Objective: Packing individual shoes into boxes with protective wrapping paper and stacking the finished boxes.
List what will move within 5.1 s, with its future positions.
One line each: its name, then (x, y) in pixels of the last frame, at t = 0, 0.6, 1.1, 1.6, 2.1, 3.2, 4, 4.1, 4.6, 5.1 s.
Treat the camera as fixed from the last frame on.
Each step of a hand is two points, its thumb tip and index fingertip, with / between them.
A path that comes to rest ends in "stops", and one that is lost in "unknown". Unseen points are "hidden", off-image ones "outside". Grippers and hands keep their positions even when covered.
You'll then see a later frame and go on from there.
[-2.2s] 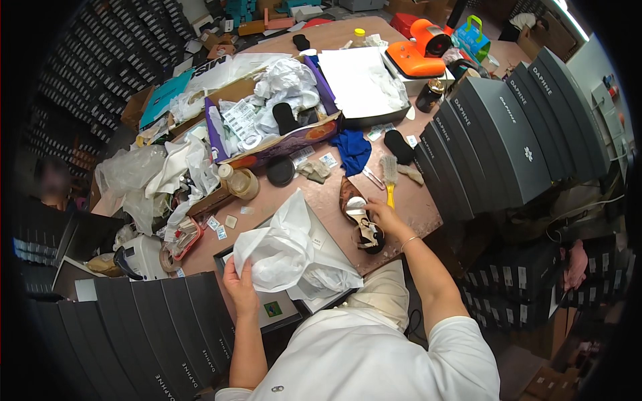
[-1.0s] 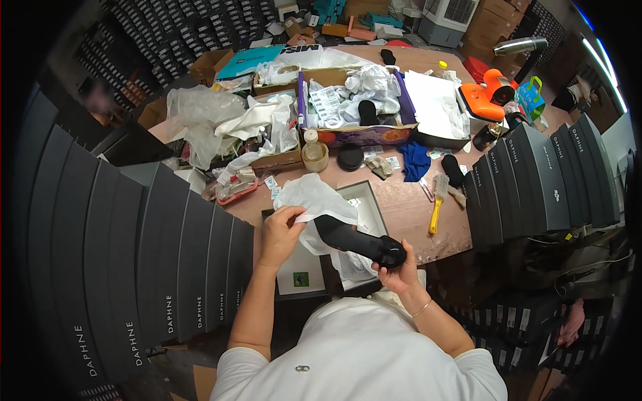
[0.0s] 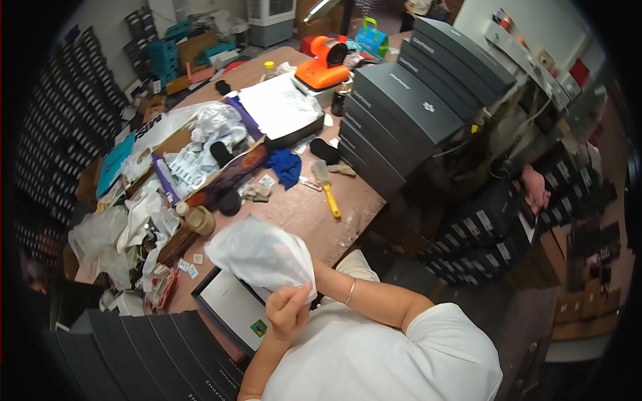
white protective shoe bag: (263, 256) (273, 249) (259, 268) (286, 240) (266, 262) hidden hidden hidden hidden hidden
dark grey shoebox base: (272, 263) (272, 263) (272, 263) (272, 263) (272, 263) (283, 258) hidden hidden hidden (410, 100)
dark grey DAPHNE shoebox lid: (233, 306) (233, 306) (233, 306) (233, 306) (229, 308) (271, 248) hidden hidden hidden (434, 77)
left hand: (300, 295)/(310, 284) (247, 270)/(247, 265) (251, 282)/(255, 267) (271, 244)/(257, 237) (286, 316)/(273, 313) (263, 283)/(265, 273) (258, 324)/(238, 306) (257, 330)/(238, 313) (221, 341)/(187, 310) (250, 295)/(257, 288)
right hand: (279, 261)/(271, 250) (296, 235)/(281, 213) (271, 327)/(249, 329) (301, 267)/(289, 236) (280, 259)/(274, 235) (308, 251)/(302, 223) unknown

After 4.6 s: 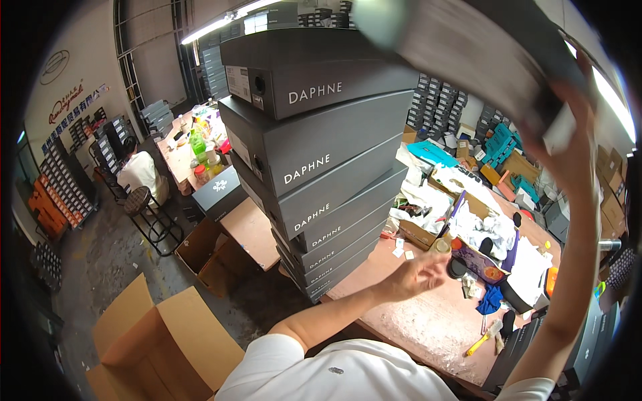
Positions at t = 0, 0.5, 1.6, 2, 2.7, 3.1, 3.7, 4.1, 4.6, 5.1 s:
dark grey shoebox base: (471, 60) (425, 318) (460, 300) stops
dark grey DAPHNE shoebox lid: (512, 35) (435, 309) (409, 271) (428, 266) stops
white protective shoe bag: hidden hidden (423, 324) (414, 323) (410, 319) (408, 318) (391, 257) stops
leopard-print high-heel shoe: hidden hidden hidden hidden (428, 313) (432, 316) (418, 310) (400, 320) (397, 324) (412, 317)
crumpled white tissue wad: hidden hidden hidden hidden hidden hidden (427, 298) (415, 305) (449, 291) (449, 291)
white cardboard toe insert: hidden hidden hidden hidden hidden hidden hidden hidden (405, 311) (434, 302)
left hand: (442, 282)/(448, 256) (401, 303)/(402, 308) (390, 294)/(391, 275) (421, 293)/(423, 301) (411, 295)/(413, 288) (393, 283)/(398, 279) (406, 294)/(416, 309) (395, 296)/(411, 310) (397, 298)/(407, 312) (402, 292)/(410, 303)
right hand: (526, 128)/(550, 75) (422, 358)/(446, 343) (408, 340)/(413, 341) (427, 339)/(430, 334) (451, 323)/(451, 314) (444, 348)/(441, 337) (421, 340)/(426, 331) (414, 317)/(423, 312) (406, 321)/(412, 321) (406, 300)/(410, 301)

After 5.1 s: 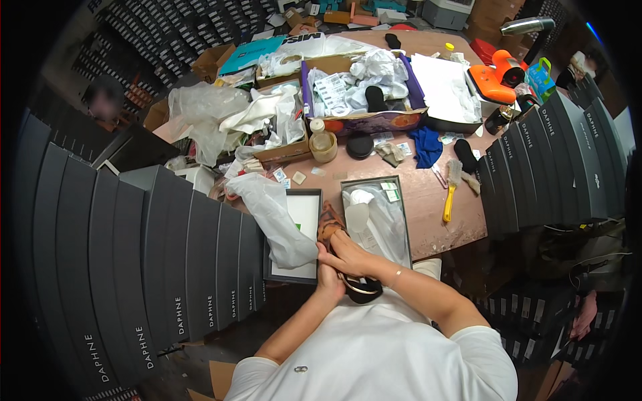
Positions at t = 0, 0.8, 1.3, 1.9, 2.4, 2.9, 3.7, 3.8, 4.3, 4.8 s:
leopard-print high-heel shoe: (346, 256) (341, 263) (345, 266) (341, 261) (346, 257) (338, 264) (340, 259) (340, 255) (292, 234) (292, 234)
white protective shoe bag: (381, 223) (381, 223) (381, 223) (381, 223) (381, 223) (381, 223) (381, 223) (381, 223) (371, 221) (368, 220)
crumpled white tissue wad: (361, 197) (361, 197) (361, 197) (361, 197) (361, 197) (361, 197) (338, 242) (334, 237) (293, 228) (293, 228)
white cardboard toe insert: (357, 217) (357, 217) (357, 217) (361, 215) (345, 249) (334, 255) hidden hidden hidden hidden
left hand: (314, 241)/(335, 236) (314, 227)/(332, 230) (315, 229)/(342, 226) (317, 246)/(342, 243) (335, 245)/(350, 241) (343, 264)/(347, 259) (323, 246)/(351, 253) (324, 246)/(352, 253) (361, 239)/(358, 223) (367, 242)/(380, 240)
right hand: (321, 256)/(330, 244) (316, 253)/(326, 255) (370, 218)/(374, 215) (364, 224)/(367, 212) (364, 259)/(348, 244) (372, 221)/(366, 210) (340, 247)/(344, 220) (336, 243)/(340, 215) (384, 214)/(378, 200) (379, 219)/(382, 203)

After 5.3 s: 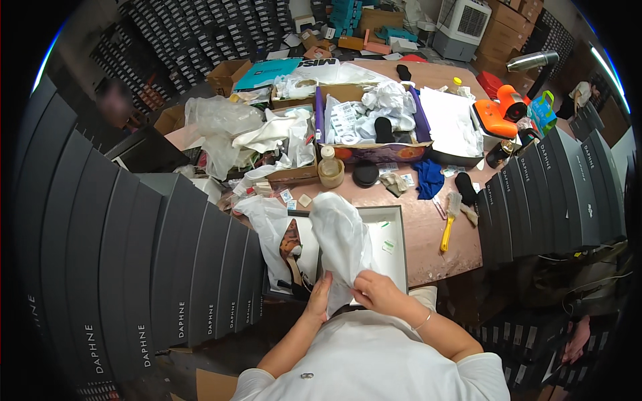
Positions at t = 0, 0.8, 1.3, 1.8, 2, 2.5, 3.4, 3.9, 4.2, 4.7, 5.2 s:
white protective shoe bag: (341, 244) (362, 270) (434, 226) (380, 204) (370, 214) stops
leopard-print high-heel shoe: hidden (418, 276) (475, 284) (438, 250) (418, 236) (365, 276) (345, 270) (349, 284) (343, 286) (352, 284) (355, 280)
crumpled white tissue wad: hidden hidden hidden (431, 240) (414, 222) (361, 254) (379, 233) (388, 222) stops
left hand: (329, 272)/(341, 266) (322, 273)/(327, 262) (370, 194)/(377, 186) (361, 229)/(362, 217) (388, 266)/(388, 253) (342, 256)/(367, 257) (319, 258)/(346, 259) (331, 242)/(344, 242) (324, 243)/(332, 246) (340, 246)/(354, 249) (332, 267)/(360, 268)
right hand: (358, 288)/(365, 286) (412, 278)/(399, 272) (472, 300)/(461, 285) (457, 272)/(457, 269) (426, 268)/(432, 259) (370, 265)/(371, 251) (365, 261)/(367, 245) (323, 279)/(334, 273) (316, 269)/(323, 274) (350, 300)/(343, 303) (379, 239)/(377, 230)

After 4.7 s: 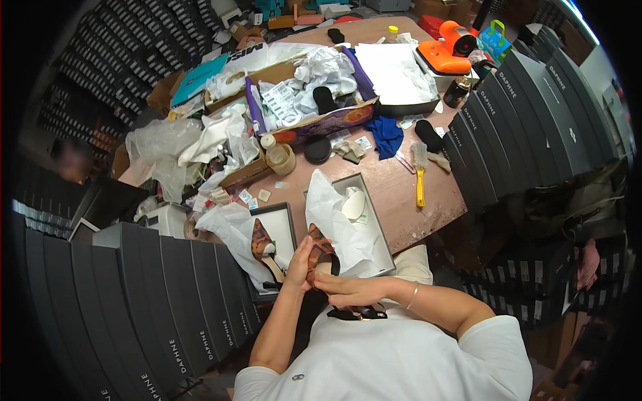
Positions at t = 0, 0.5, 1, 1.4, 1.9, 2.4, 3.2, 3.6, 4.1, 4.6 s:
leopard-print high-heel shoe: (329, 271) (333, 265) (339, 260) (332, 252) (326, 254) (340, 253) (336, 254) (340, 259) (347, 238) (342, 238)
crumpled white tissue wad: (352, 193) (352, 193) (352, 193) (352, 193) (352, 193) (352, 193) (333, 242) (334, 242) (344, 217) (340, 223)
white cardboard toe insert: (353, 207) (346, 201) (330, 246) (328, 242) hidden hidden hidden hidden hidden hidden
left hand: (307, 235)/(322, 233) (304, 258)/(335, 251) (305, 247)/(334, 239) (301, 245)/(328, 234) (297, 247)/(325, 238) (322, 248)/(337, 242) (309, 244)/(334, 238) (326, 250)/(343, 249) (303, 255)/(305, 245) (269, 268)/(276, 255)
right hand: (328, 290)/(326, 293) (350, 212)/(345, 204) (341, 264)/(329, 254) (344, 260)/(332, 246) (351, 238)/(342, 223) (333, 253)/(326, 241) (345, 246)/(348, 226) (342, 252)/(348, 228) (339, 227)/(338, 192) (349, 249)/(332, 243)

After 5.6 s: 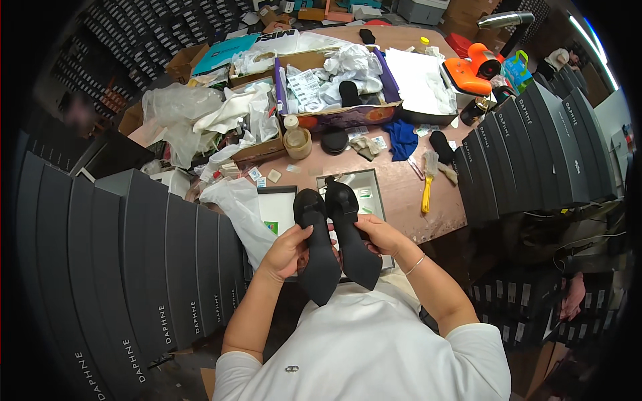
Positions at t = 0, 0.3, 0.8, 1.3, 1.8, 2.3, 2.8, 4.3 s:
leopard-print high-heel shoe: (316, 246) (319, 247) (282, 234) (281, 216) stops
leopard-print high-heel shoe: (351, 236) (353, 236) (347, 230) (342, 237) (351, 234) (338, 227) (317, 235) (326, 249)
small beige rag: (365, 146) (365, 146) (365, 146) (365, 146) (358, 145) (363, 146) (289, 123) (340, 238)
left hand: (311, 225)/(326, 224) (313, 224)/(328, 223) (283, 220)/(283, 231) (321, 216)/(349, 217) (337, 224)/(361, 229) (318, 215)/(347, 215) (297, 222)/(324, 217) (296, 234)/(331, 226)
right hand: (352, 214)/(336, 223) (353, 213)/(337, 225) (350, 210)/(341, 221) (362, 219)/(361, 227) (357, 151)/(356, 147) (363, 139)/(361, 140) (297, 122)/(295, 117) (350, 237)/(348, 230)

